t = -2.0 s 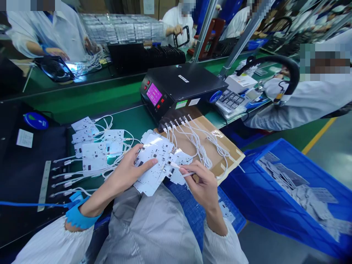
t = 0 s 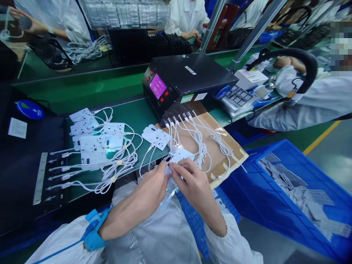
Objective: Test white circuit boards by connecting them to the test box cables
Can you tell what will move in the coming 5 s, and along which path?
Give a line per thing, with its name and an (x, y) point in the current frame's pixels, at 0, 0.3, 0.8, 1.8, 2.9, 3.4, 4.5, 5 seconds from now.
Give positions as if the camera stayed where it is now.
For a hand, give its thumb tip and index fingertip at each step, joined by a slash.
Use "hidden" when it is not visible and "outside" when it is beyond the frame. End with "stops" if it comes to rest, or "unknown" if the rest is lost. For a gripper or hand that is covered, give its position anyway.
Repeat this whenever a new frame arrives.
white circuit board: (169, 183) (170, 182) (191, 180) (185, 184) (193, 174) (187, 161) (193, 163) (197, 164)
white test cable: hidden hidden hidden (230, 154) (221, 159) (222, 151) (218, 155) hidden
left hand: (169, 179)/(171, 166) (171, 175)/(172, 168) (189, 177)/(190, 169) (187, 175)/(182, 166) (196, 166)/(185, 156) (187, 154)/(175, 142) (196, 156)/(183, 144) (199, 156)/(188, 144)
right hand: (174, 169)/(168, 166) (177, 174)/(173, 165) (202, 195)/(200, 192) (261, 172)/(255, 169) (229, 180)/(227, 174) (216, 169)/(212, 159) (226, 173)/(227, 167) (257, 157)/(258, 155)

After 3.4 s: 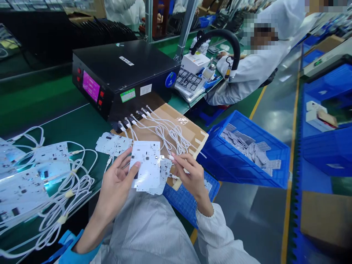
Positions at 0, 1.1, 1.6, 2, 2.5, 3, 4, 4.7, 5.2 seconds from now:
white circuit board: (146, 165) (153, 164) (159, 163) (171, 158) (173, 163) (174, 164) (174, 160) (174, 161) (172, 163)
white test cable: hidden hidden (188, 134) (166, 126) stops
left hand: (141, 159)/(131, 147) (150, 159)/(141, 146) (153, 158)/(145, 145) (170, 157)/(166, 143) (170, 155)/(168, 142) (171, 156)/(170, 143) (173, 157)/(171, 145) (170, 156)/(170, 144) (170, 155)/(168, 143)
right hand: (176, 162)/(170, 154) (188, 162)/(188, 155) (209, 138)/(211, 135) (175, 133)/(168, 131) (169, 146)/(160, 147) (169, 148)/(159, 147) (177, 148)/(169, 146) (175, 147)/(169, 145) (172, 154)/(167, 145)

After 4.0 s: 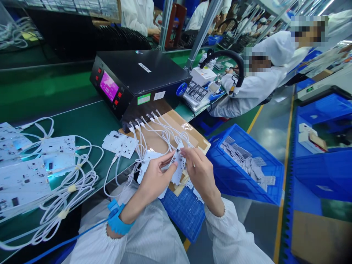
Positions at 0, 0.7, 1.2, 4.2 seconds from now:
white circuit board: (177, 166) (176, 166) (174, 168) (193, 152)
right hand: (185, 154)/(178, 151) (183, 152)/(177, 150) (180, 158)/(176, 150) (111, 194)/(110, 187)

